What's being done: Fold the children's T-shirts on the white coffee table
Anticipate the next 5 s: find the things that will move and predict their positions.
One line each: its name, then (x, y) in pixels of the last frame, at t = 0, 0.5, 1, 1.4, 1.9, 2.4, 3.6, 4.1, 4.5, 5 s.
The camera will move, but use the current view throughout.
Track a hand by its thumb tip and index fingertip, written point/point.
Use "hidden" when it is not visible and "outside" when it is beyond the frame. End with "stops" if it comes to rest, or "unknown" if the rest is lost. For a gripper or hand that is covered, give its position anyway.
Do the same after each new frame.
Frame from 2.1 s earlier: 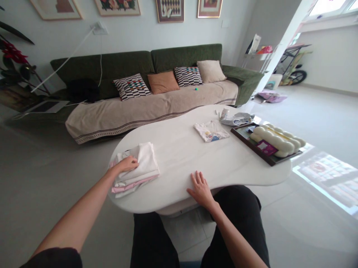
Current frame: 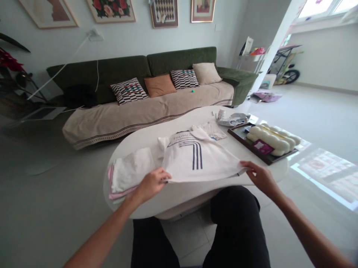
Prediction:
white number 7 jersey with navy trim: (197, 156) (194, 169) (196, 168) (197, 169) (197, 167) (197, 166) (197, 166) (197, 167) (198, 164) (205, 166)
left hand: (164, 183)/(172, 182) (177, 165)/(178, 159) (178, 167)/(178, 157) (178, 154)/(177, 149) (161, 144)/(158, 142) (164, 147)/(162, 145) (152, 148)/(149, 149) (152, 149)/(150, 151) (161, 138)/(161, 139) (184, 136)/(183, 136)
right hand: (247, 171)/(241, 167) (215, 165)/(211, 164) (222, 147)/(225, 143) (195, 170)/(195, 161) (195, 165)/(196, 156) (170, 198)/(171, 179) (182, 200)/(177, 196) (181, 198)/(178, 196) (190, 193)/(190, 192) (194, 189)/(194, 190)

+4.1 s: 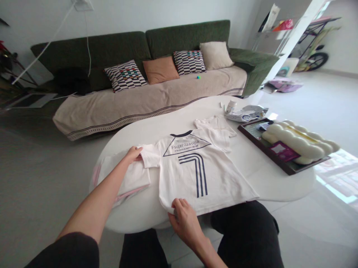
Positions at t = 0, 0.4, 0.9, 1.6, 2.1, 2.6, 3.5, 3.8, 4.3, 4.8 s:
white number 7 jersey with navy trim: (199, 173) (200, 171) (208, 172) (201, 174) (193, 176) (192, 173) (184, 173) (181, 174) (178, 175) (178, 174)
left hand: (146, 148)/(143, 149) (157, 135)/(156, 135) (184, 133)/(184, 133) (180, 154)/(177, 143) (182, 153)/(181, 144) (176, 141)/(176, 139) (170, 134)/(173, 135) (164, 137)/(166, 138) (163, 142)/(162, 137) (192, 145)/(189, 137)
right hand: (176, 215)/(173, 212) (188, 211)/(188, 210) (193, 204)/(194, 203) (166, 209)/(170, 186) (219, 145)/(222, 145) (207, 135)/(207, 135) (203, 197)/(202, 197) (189, 202)/(190, 201) (189, 179)/(186, 168) (190, 192)/(188, 176)

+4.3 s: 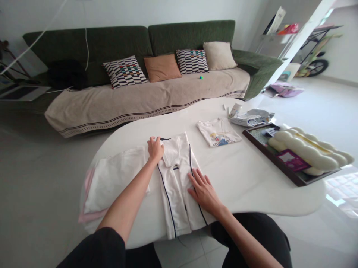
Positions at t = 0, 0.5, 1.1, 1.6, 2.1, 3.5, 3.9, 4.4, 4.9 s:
white number 7 jersey with navy trim: (180, 182) (180, 181) (182, 180) (182, 182) (193, 186) (188, 181) (192, 201) (188, 202) (202, 188)
left hand: (164, 145)/(164, 139) (195, 149)/(192, 140) (187, 155)/(184, 143) (167, 242)/(188, 226) (178, 179)/(184, 173) (190, 181)/(186, 165) (171, 196)/(175, 183) (157, 237)/(162, 226) (176, 209)/(183, 207)
right hand: (192, 188)/(189, 175) (193, 203)/(191, 184) (211, 223)/(191, 206) (219, 230)/(197, 217) (213, 166)/(208, 163) (189, 176)/(189, 163) (188, 239)/(180, 211) (185, 213)/(174, 200) (214, 213)/(213, 204)

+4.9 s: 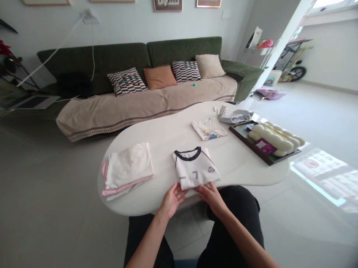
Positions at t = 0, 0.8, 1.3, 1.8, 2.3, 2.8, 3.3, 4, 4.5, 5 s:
white number 7 jersey with navy trim: (195, 169) (201, 164) (214, 119) (210, 127) stops
white T-shirt with pink print: (129, 165) (129, 165) (129, 165) (129, 165) (129, 165) (129, 165) (131, 163) (135, 167) (143, 181) (143, 194)
left hand: (176, 183)/(181, 183) (187, 169)/(185, 161) (205, 123)/(200, 116) (206, 132)/(199, 127) (205, 133)/(200, 124) (171, 152)/(169, 144) (127, 169)/(127, 170) (139, 182)/(141, 171) (136, 216)/(141, 201) unknown
right hand: (203, 182)/(203, 178) (215, 164)/(214, 164) (225, 119)/(224, 116) (223, 128)/(223, 124) (222, 126)/(224, 123) (204, 135)/(205, 130) (194, 184)/(191, 174) (162, 190)/(157, 173) (172, 199)/(166, 192) (287, 158)/(266, 148)

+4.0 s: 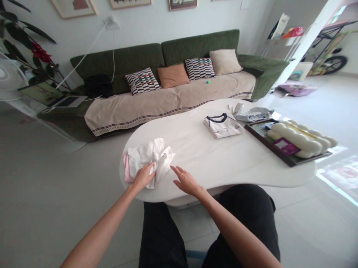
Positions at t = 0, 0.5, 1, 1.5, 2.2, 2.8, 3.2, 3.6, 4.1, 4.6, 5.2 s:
white T-shirt with pink print: (151, 159) (161, 170) (165, 178) (179, 66) (200, 157) (201, 166) (202, 167) (203, 165) (203, 167) (198, 161) (201, 161)
left hand: (155, 172)/(157, 163) (157, 196)/(160, 185) unknown
right hand: (176, 181)/(172, 166) (187, 187)/(181, 181) (306, 145)/(285, 138) (304, 10)/(291, 20) (250, 174)/(246, 174) (235, 141)/(233, 143) (221, 125)/(222, 126) (228, 125)/(229, 121) (208, 124)/(207, 125) (203, 120)/(202, 115) (176, 194)/(174, 176)

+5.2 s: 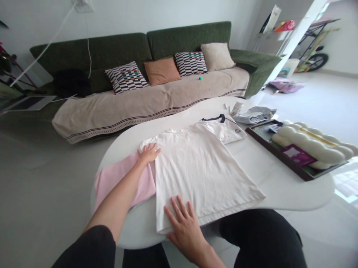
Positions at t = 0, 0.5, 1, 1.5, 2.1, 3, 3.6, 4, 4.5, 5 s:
white T-shirt with pink print: (199, 175) (197, 173) (200, 171) (210, 172) (210, 172) (202, 175) (189, 180) stops
left hand: (160, 150)/(157, 145) (151, 143)/(148, 142) (147, 137)/(147, 135) (185, 128)/(185, 127) (172, 137)/(169, 138) (219, 137)/(217, 134) (180, 142)/(177, 138) (173, 144)/(175, 137) (192, 144)/(188, 136) (193, 143)/(185, 134)
right hand: (167, 234)/(165, 207) (161, 226)/(158, 220) (185, 215)/(180, 218) (209, 203)/(205, 201) (184, 219)/(186, 190) (243, 188)/(245, 191) (224, 220)/(203, 199) (223, 223)/(205, 208) (194, 173)/(192, 165) (224, 234)/(210, 212)

